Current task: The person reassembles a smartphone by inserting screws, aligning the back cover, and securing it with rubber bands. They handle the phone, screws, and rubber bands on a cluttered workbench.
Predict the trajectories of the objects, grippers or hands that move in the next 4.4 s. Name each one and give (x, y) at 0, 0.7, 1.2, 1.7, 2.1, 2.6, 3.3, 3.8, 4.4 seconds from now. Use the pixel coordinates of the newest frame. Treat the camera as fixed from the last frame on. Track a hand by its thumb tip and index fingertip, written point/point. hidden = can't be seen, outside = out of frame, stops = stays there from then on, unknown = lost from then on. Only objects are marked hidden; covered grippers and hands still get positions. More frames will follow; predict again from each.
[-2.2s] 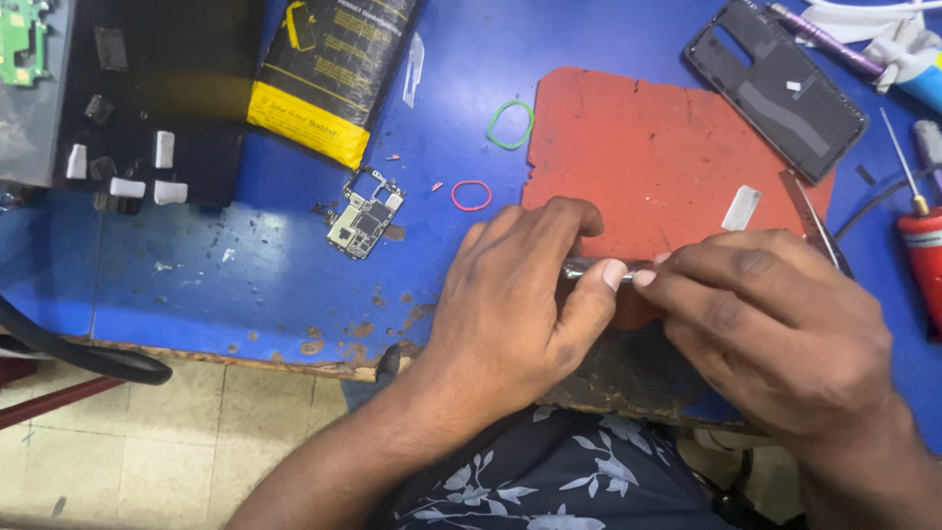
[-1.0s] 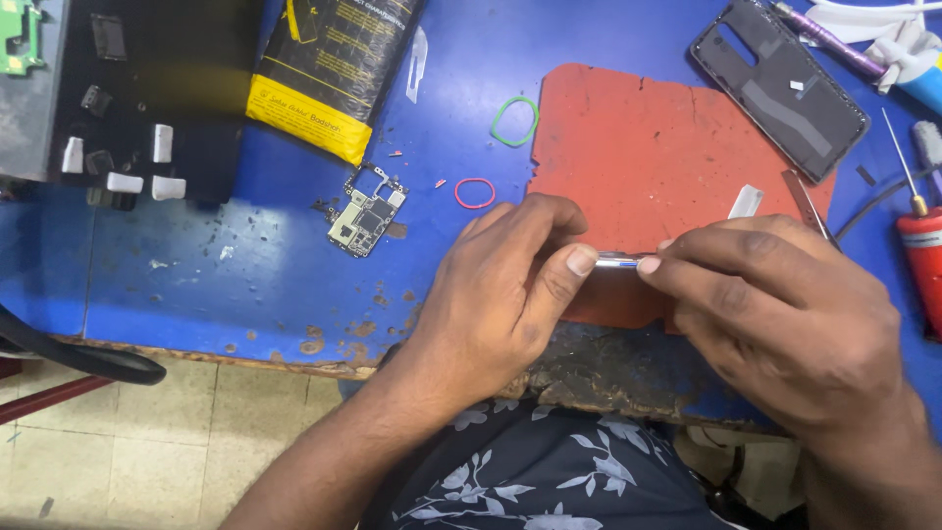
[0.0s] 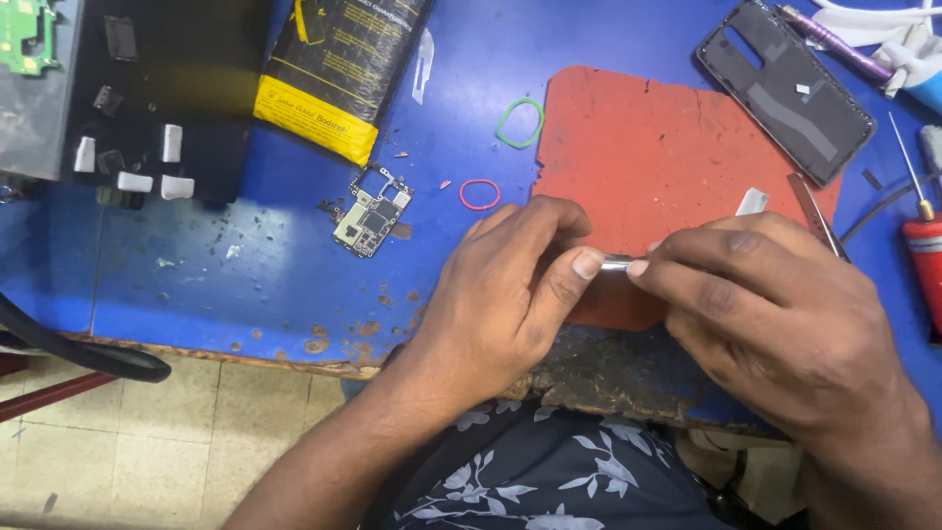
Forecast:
smartphone with exposed internals: (633, 266) (657, 265) (652, 266) (618, 267) (613, 266) (637, 263) (679, 235) (705, 217) (703, 208)
left hand: (594, 253)/(577, 229) (594, 251)/(577, 235) (596, 253)/(576, 229) (596, 257)/(575, 236) (598, 258)/(578, 230) (597, 252)/(575, 227) (589, 234)/(590, 159) (584, 223)/(584, 137) (551, 205)/(561, 173)
right hand: (658, 294)/(647, 264) (678, 276)/(689, 262) (668, 281)/(672, 265) (628, 274)/(646, 258) (621, 272)/(647, 262) (651, 279)/(667, 242) (679, 288)/(684, 252) (726, 243)/(734, 180) (742, 235)/(752, 167)

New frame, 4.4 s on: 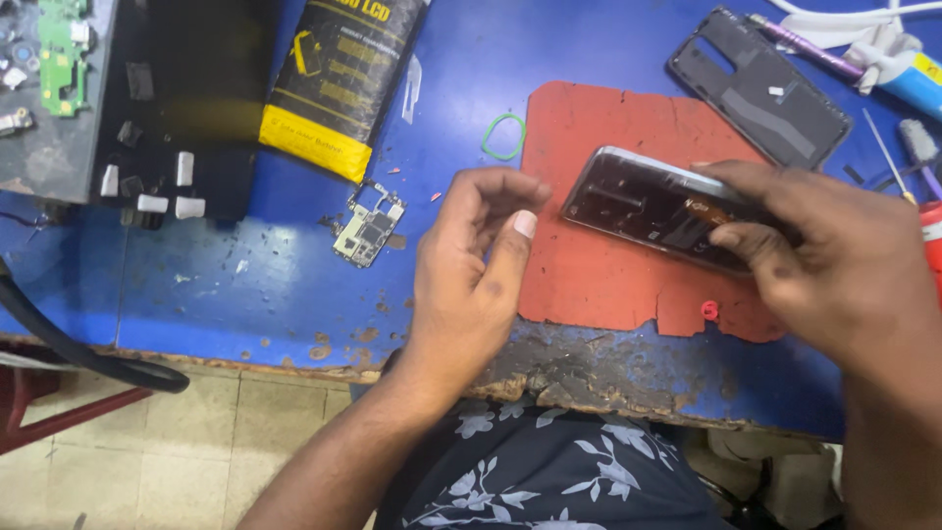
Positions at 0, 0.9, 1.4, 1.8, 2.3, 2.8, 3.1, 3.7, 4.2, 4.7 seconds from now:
smartphone with exposed internals: (674, 211) (683, 204) (680, 206) (675, 219) (672, 223) (668, 226) (670, 229) (670, 215) (667, 221) (664, 225)
left hand: (525, 216)/(533, 185) (589, 267)/(611, 220) (599, 267)/(599, 230) (601, 249)/(565, 163) (581, 243)/(572, 162) (577, 240)/(564, 164) (574, 235)/(566, 182) (587, 253)/(547, 166) (592, 252)/(548, 162) (584, 259)/(546, 169)
right hand: (713, 234)/(715, 170) (738, 229)/(703, 179) (734, 230)/(700, 181) (718, 242)/(696, 188) (710, 246)/(691, 192) (720, 247)/(694, 193) (721, 246)/(692, 195) (720, 244)/(710, 181) (712, 256)/(707, 191) (709, 260)/(704, 194)

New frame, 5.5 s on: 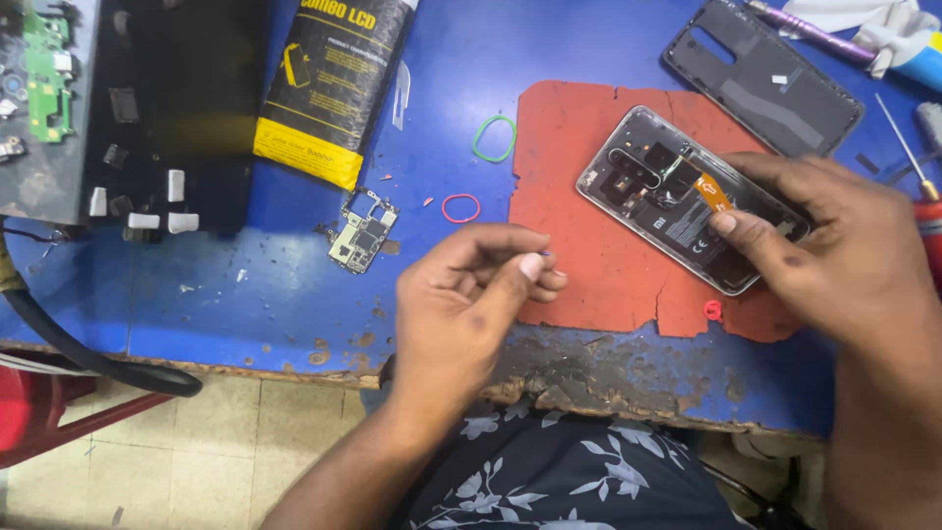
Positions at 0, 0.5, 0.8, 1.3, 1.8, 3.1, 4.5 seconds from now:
smartphone with exposed internals: (687, 200) (665, 197) (679, 203) stops
small purple side button: (546, 256) (571, 310) (587, 344) (604, 343) (605, 350) (594, 340) (646, 326)
left hand: (534, 259)/(541, 239) (518, 315)/(527, 290) (574, 346)/(567, 293) (577, 345)/(589, 332) (592, 353)/(598, 342) (575, 345)/(579, 330) (553, 388)/(561, 364)
right hand: (713, 219)/(720, 163) (693, 223)/(704, 196) (607, 358)/(611, 332) (633, 346)/(626, 350) (627, 346)/(614, 356) (633, 337)/(608, 344) (664, 333)/(661, 315)

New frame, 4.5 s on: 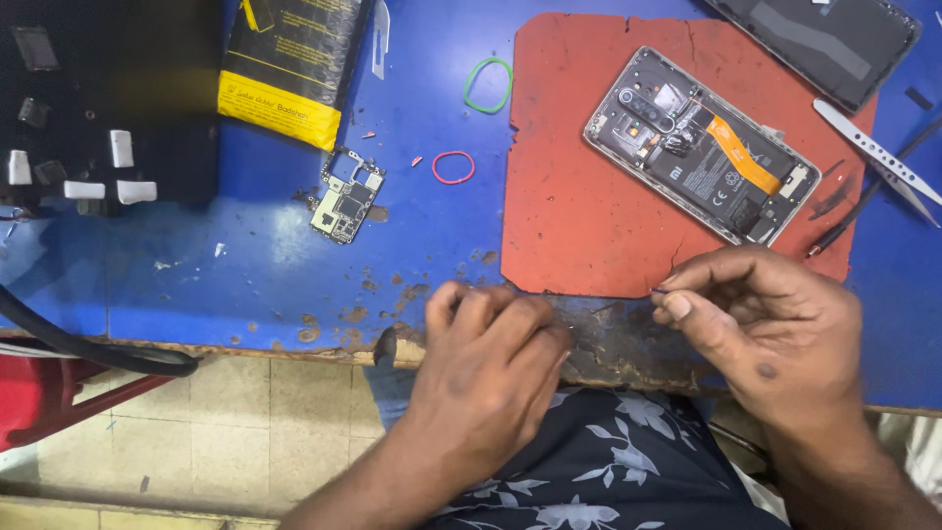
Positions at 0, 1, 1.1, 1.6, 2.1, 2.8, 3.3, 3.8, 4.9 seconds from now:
small purple side button: (659, 291) (673, 300) (655, 292) (605, 273) (598, 260) (602, 248) (608, 250) (600, 251) (586, 238)
left hand: (557, 361)/(566, 336) (558, 304)/(549, 291) (550, 280)/(536, 270) (557, 260)/(531, 213) (553, 251)/(529, 196) (552, 260)/(522, 188) (554, 263)/(525, 191) (560, 269)/(529, 190) (515, 290)/(534, 255)
right hand: (679, 298)/(677, 279) (698, 304)/(695, 282) (684, 301)/(681, 280) (627, 288)/(624, 269) (625, 279)/(621, 265) (630, 267)/(630, 254) (636, 268)/(636, 255) (632, 266)/(627, 256) (610, 256)/(622, 240)

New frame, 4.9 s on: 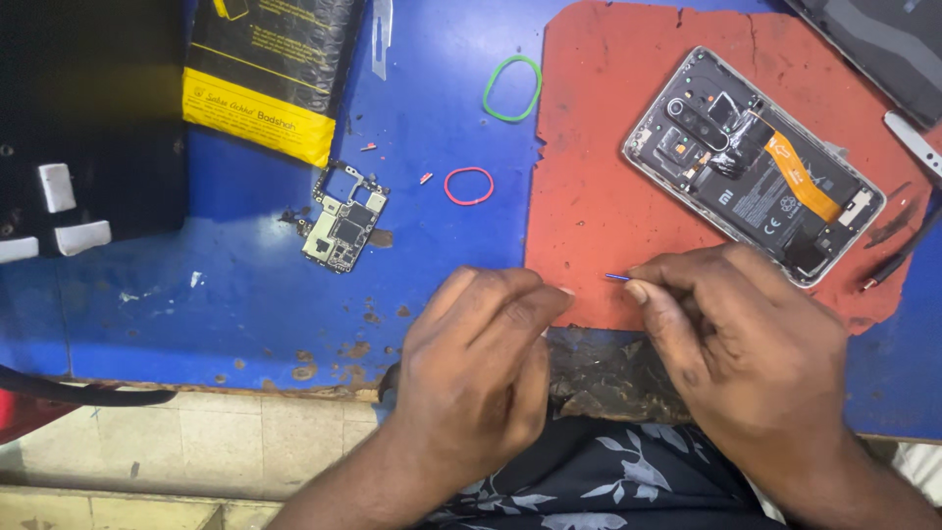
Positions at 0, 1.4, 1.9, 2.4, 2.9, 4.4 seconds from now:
smartphone with exposed internals: (752, 166) (768, 161) (796, 138) (822, 131) (738, 204) (688, 307)
small purple side button: (618, 277) hidden (593, 249) stops
left hand: (532, 330)/(558, 296) (551, 300)/(554, 304) (570, 294)/(573, 298) (567, 283)/(561, 293) (553, 284)/(549, 282) outside
right hand: (640, 288)/(655, 271) (748, 229)/(831, 110) (767, 178)/(842, 90) (804, 156)/(843, 85) (796, 212)/(782, 153) (905, 215)/(911, 202)

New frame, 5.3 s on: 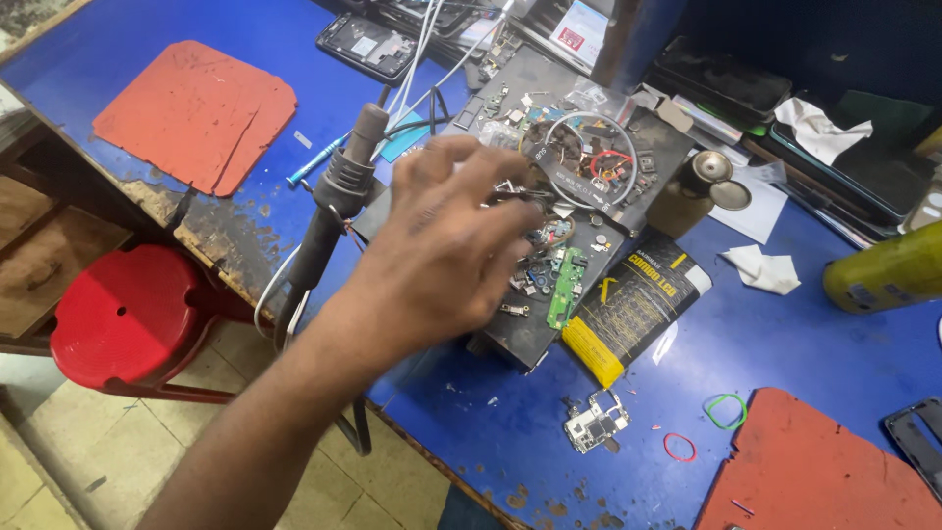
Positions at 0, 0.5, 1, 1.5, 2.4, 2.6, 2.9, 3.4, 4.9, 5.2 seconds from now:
left hand: (517, 250)/(525, 232) (530, 204)/(547, 193) (521, 232)/(536, 230) (516, 295)/(505, 295) outside outside outside outside outside/(745, 515) outside/(746, 515)

